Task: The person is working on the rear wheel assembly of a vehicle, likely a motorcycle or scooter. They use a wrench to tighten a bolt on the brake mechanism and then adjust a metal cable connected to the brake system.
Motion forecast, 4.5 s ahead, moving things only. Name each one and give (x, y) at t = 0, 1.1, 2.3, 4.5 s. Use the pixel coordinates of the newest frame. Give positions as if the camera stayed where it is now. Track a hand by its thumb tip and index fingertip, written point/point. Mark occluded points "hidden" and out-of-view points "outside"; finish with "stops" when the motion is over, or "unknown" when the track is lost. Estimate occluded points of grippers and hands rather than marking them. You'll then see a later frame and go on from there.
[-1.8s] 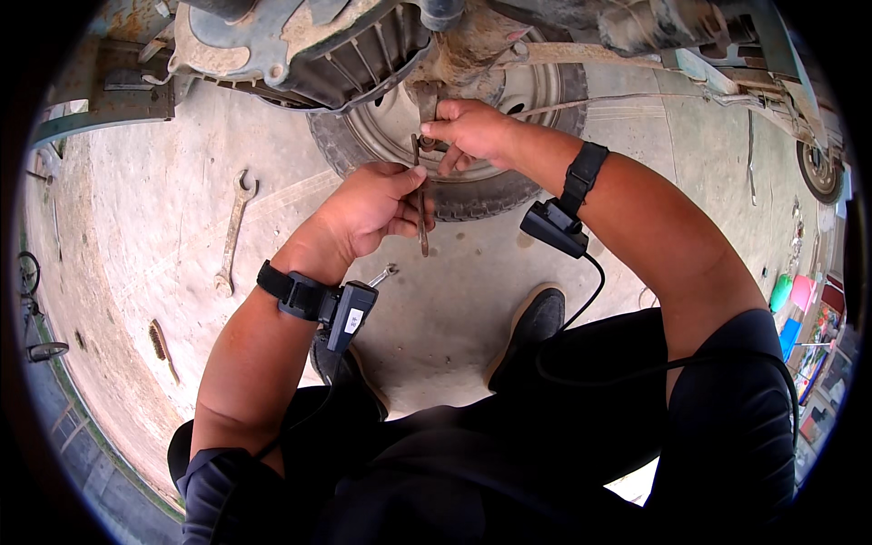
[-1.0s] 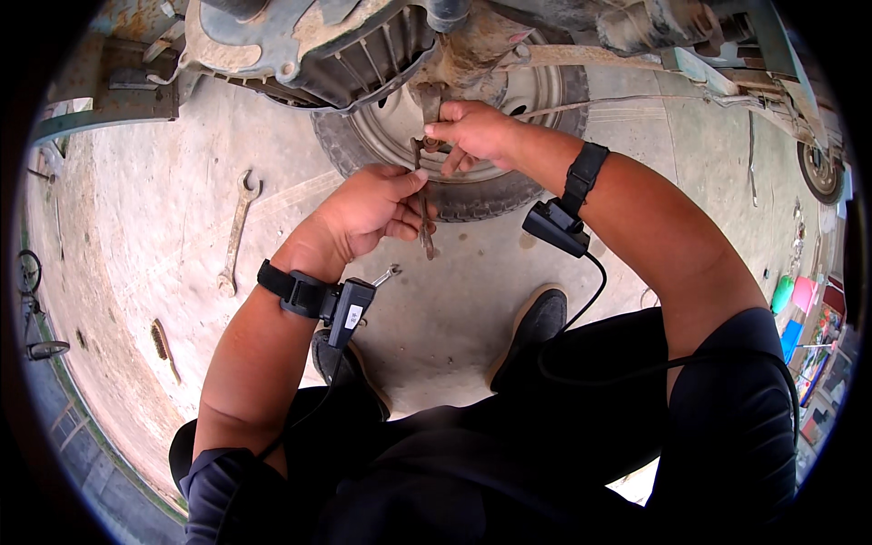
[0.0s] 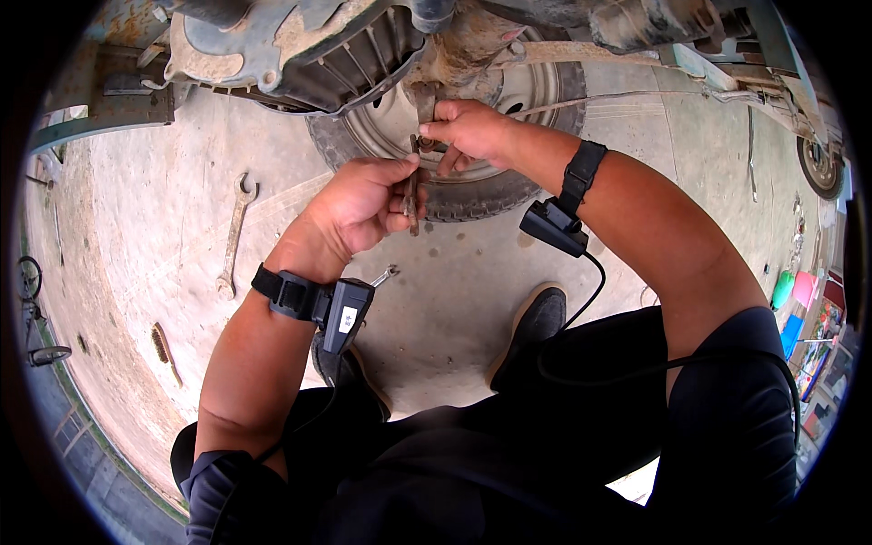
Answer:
dark rusty open-end wrench: (414, 187) (412, 206) (411, 196) (417, 200)
left hand: (416, 155)/(425, 179) (418, 193)/(415, 206) (414, 191)/(403, 196) (419, 174)/(423, 197)

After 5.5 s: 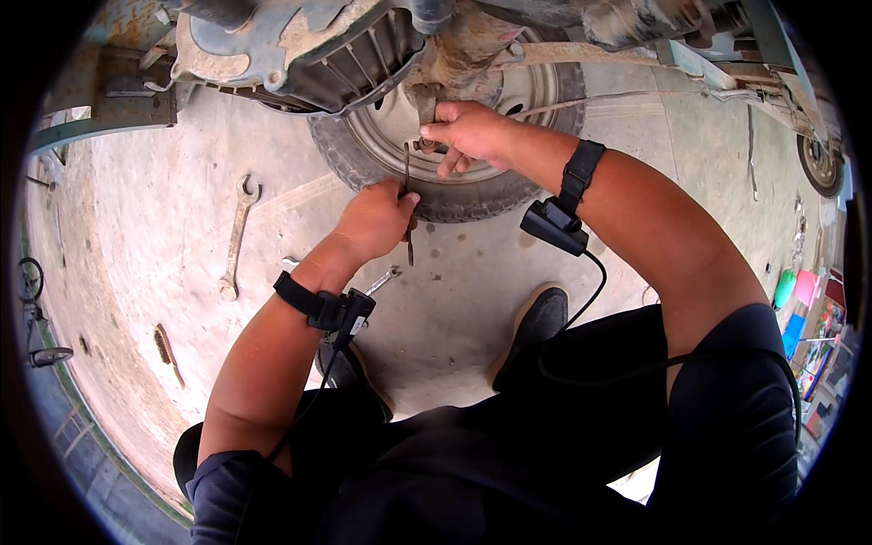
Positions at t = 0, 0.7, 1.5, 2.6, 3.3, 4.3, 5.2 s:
left hand: (418, 194)/(409, 209) (416, 166)/(422, 187) (415, 196)/(405, 210) (419, 192)/(409, 201) (419, 171)/(424, 192) (424, 184)/(426, 205) (420, 193)/(408, 201)

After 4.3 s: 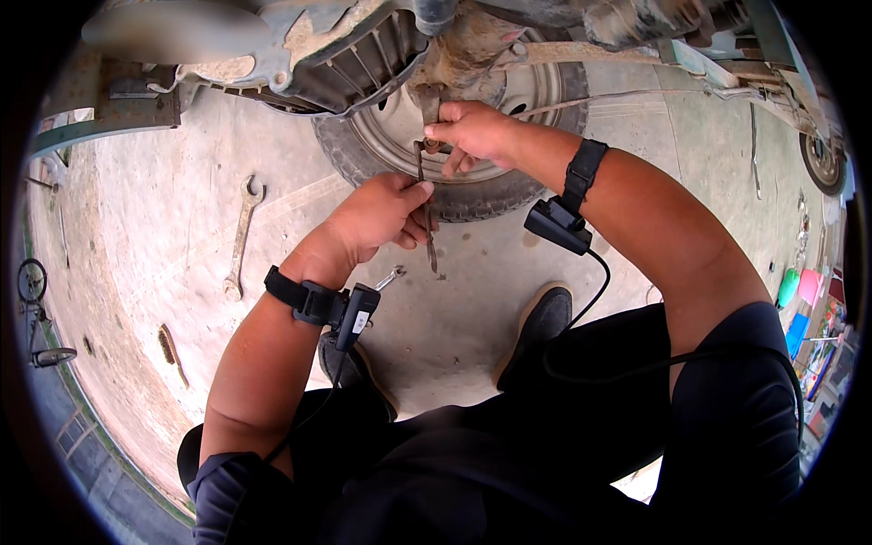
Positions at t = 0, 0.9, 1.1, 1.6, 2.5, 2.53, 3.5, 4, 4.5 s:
dark rusty open-end wrench: (425, 207) (419, 197) (417, 208) (426, 201) (422, 188) (421, 188) (426, 207) (420, 188) (422, 191)
left hand: (428, 184)/(430, 205) (424, 193)/(412, 201) (425, 198)/(416, 213) (429, 175)/(434, 197) (424, 158)/(431, 184) (423, 157)/(430, 183) (431, 185)/(431, 206) (421, 160)/(429, 184) (423, 163)/(431, 187)

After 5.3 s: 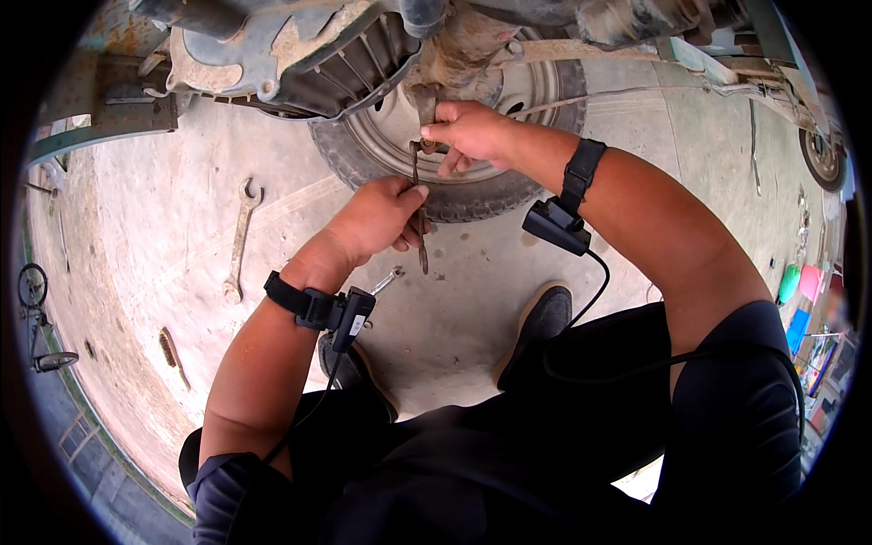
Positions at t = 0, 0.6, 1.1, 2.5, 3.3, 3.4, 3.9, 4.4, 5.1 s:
dark rusty open-end wrench: (418, 207) (401, 189) (416, 202) (412, 206) (415, 203) stops
left hand: (425, 188)/(423, 210) (407, 158)/(415, 185) (420, 185)/(416, 204) (418, 194)/(416, 195) (419, 188)/(422, 190) (418, 185)/(425, 187) (407, 171)/(425, 179) (409, 172)/(428, 182) (413, 164)/(431, 176)
right hand: (424, 130)/(430, 140) (422, 130)/(429, 139) (422, 130)/(428, 140) (446, 146)/(447, 129) (439, 150)/(444, 127) (439, 150)/(445, 130) (453, 145)/(453, 127) stops

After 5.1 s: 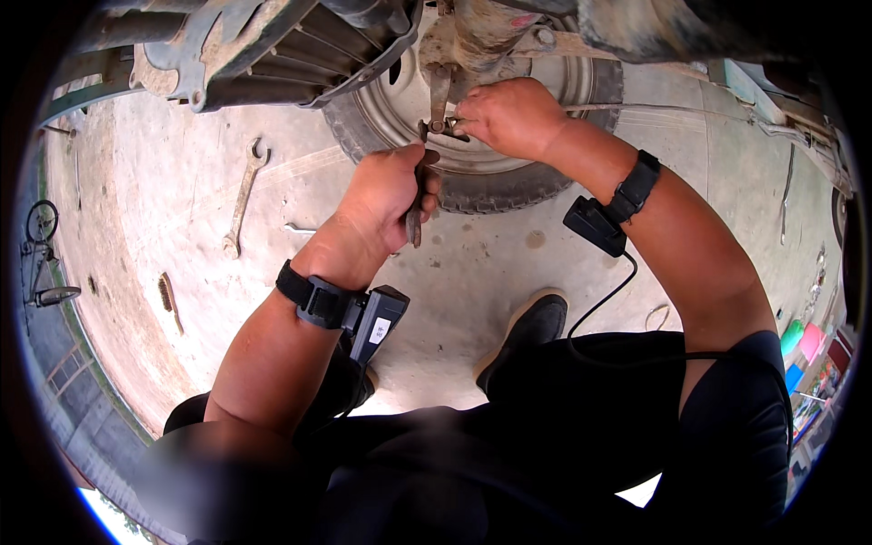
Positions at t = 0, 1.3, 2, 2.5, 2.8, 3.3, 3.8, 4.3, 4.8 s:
left hand: (420, 147)/(438, 162) (422, 137)/(434, 163) (424, 168)/(413, 176) (427, 152)/(439, 181) (423, 139)/(435, 166) (429, 164)/(426, 180) (426, 156)/(435, 184) (420, 134)/(426, 166) (423, 171)/(413, 187)

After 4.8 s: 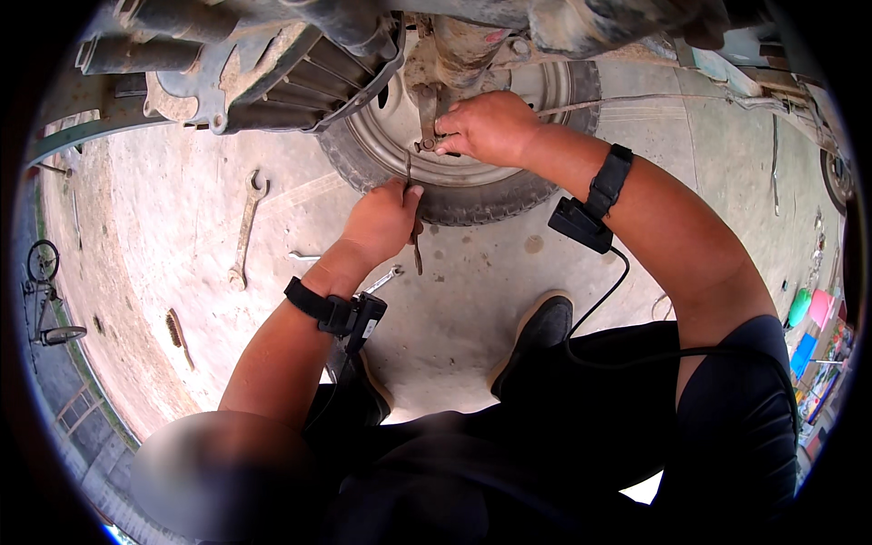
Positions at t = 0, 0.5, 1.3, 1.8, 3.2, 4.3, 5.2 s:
dark rusty open-end wrench: (411, 213) (425, 203) (425, 203) (427, 225) (439, 198) (423, 192) (421, 218)
left hand: (419, 188)/(411, 205) (424, 163)/(432, 195) (431, 181)/(415, 192) (428, 196)/(425, 220) (433, 162)/(440, 190) (422, 155)/(428, 185) (427, 189)/(417, 213)

